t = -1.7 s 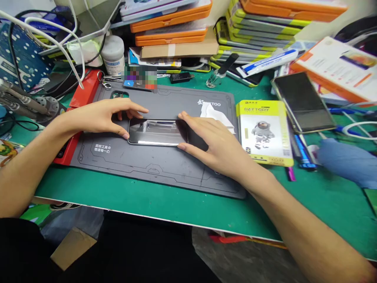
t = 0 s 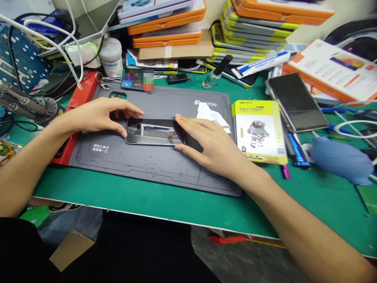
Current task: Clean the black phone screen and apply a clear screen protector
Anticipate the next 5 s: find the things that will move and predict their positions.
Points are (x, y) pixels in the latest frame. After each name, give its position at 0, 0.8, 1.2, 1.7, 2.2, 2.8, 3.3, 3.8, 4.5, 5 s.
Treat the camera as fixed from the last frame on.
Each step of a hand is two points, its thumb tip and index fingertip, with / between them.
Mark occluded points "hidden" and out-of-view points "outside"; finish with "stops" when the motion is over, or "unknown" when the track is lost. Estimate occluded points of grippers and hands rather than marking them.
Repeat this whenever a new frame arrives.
left hand: (133, 137)/(142, 115) (134, 113)/(138, 114) (133, 113)/(137, 115) (133, 113)/(137, 115) (132, 114)/(138, 116) (133, 115)/(139, 115) (131, 115)/(138, 116) (129, 115)/(139, 117) (132, 138)/(145, 112) (139, 142)/(150, 117)
right hand: (176, 146)/(170, 116) (178, 152)/(173, 147) (180, 147)/(175, 132) (179, 154)/(175, 141) (185, 140)/(175, 127) (191, 150)/(178, 145) (204, 145)/(183, 140) (187, 149)/(173, 145) (186, 160)/(172, 146) (179, 166)/(162, 143)

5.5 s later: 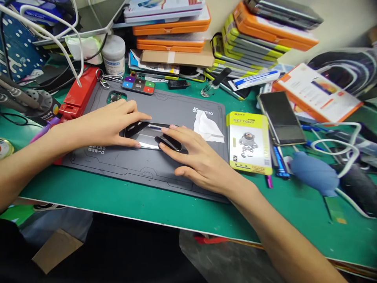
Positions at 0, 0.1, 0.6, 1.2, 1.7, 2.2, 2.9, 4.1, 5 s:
clear screen protector: (153, 136) (152, 137) (148, 139) (140, 139) (146, 136) (147, 137) (151, 137) (142, 136) (145, 136)
left hand: (141, 147)/(150, 121) (141, 147)/(151, 122) (139, 151)/(153, 124) (138, 148)/(151, 119) (136, 152)/(145, 118) (131, 151)/(147, 116) (128, 149)/(145, 114) stops
right hand: (169, 175)/(153, 148) (168, 177)/(152, 149) (164, 176)/(147, 149) (144, 173)/(132, 149) (150, 158)/(138, 142) (158, 158)/(146, 139) (177, 147)/(162, 136) (147, 142)/(138, 125) (153, 148)/(144, 131)

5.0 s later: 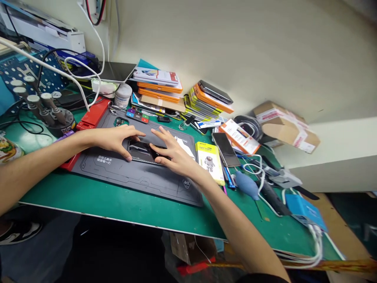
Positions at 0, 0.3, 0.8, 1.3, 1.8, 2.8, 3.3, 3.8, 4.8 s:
left hand: (133, 161)/(145, 135) (133, 161)/(142, 139) (133, 161)/(142, 137) (133, 161)/(145, 135) (134, 161)/(147, 137) (138, 141)/(143, 132) (135, 141)/(134, 142) (136, 138)/(132, 139) (137, 158)/(136, 139)
right hand: (153, 161)/(144, 148) (146, 161)/(139, 150) (141, 163)/(137, 144) (155, 161)/(146, 151) (150, 164)/(140, 150) (151, 158)/(143, 150) (155, 153)/(145, 146) (172, 145)/(166, 148) (172, 161)/(171, 152)

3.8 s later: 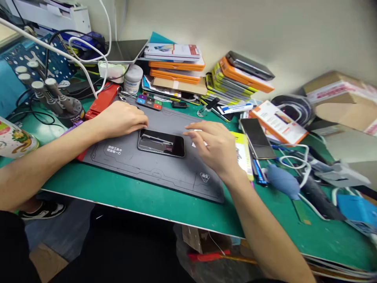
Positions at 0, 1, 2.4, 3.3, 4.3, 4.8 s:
left hand: (146, 126)/(142, 128) (147, 148)/(145, 127) (150, 132)/(147, 132) (153, 148)/(151, 142) (151, 150)/(149, 140) (150, 150)/(148, 139)
right hand: (187, 133)/(179, 137) (186, 151)/(185, 141) (184, 156)/(174, 151) (185, 157)/(173, 151) (185, 155)/(178, 153) (185, 155)/(180, 152)

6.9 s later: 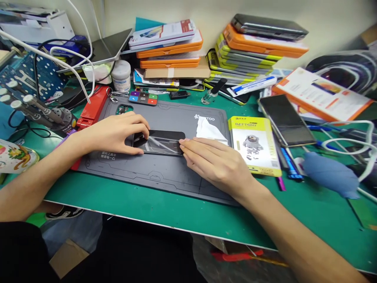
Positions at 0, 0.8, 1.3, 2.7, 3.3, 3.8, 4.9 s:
clear screen protector: (159, 144) (165, 135) (166, 111) (148, 110) (145, 113) stops
white cleaning wipe: hidden (203, 133) (206, 131) (182, 150) (175, 144) (149, 137) (141, 145)
left hand: (143, 153)/(144, 141) (144, 137)/(145, 134) (143, 104)/(143, 120) (117, 100)/(125, 100) (121, 109)/(128, 114) stops
right hand: (187, 155)/(174, 150) (194, 144)/(193, 118) (203, 133)/(198, 115) (191, 157)/(177, 149) (179, 162)/(168, 145) (143, 171)/(139, 138) (123, 183)/(130, 143)

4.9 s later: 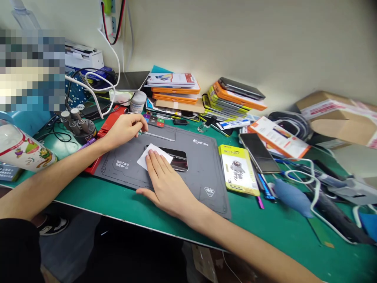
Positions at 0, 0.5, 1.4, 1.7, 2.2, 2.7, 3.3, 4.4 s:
clear screen protector: (160, 132) (160, 132) (159, 132) (158, 129) (161, 130) (166, 132) (168, 132) (179, 141)
white cleaning wipe: (152, 156) (161, 154) (183, 160) (183, 153) (192, 158) (209, 146) stops
left hand: (140, 125)/(146, 132) (139, 123)/(145, 128) (133, 122)/(141, 117) (133, 121)/(140, 116) (143, 122)/(144, 113) (150, 125)/(152, 127) (153, 126)/(155, 122) (158, 128)/(166, 126)
right hand: (135, 189)/(143, 154) (143, 185)/(152, 152) (171, 184)/(180, 154) (177, 175)/(179, 153) (196, 156)/(191, 159) (227, 152)/(211, 141) (219, 149)/(204, 143) (216, 152)/(192, 152)

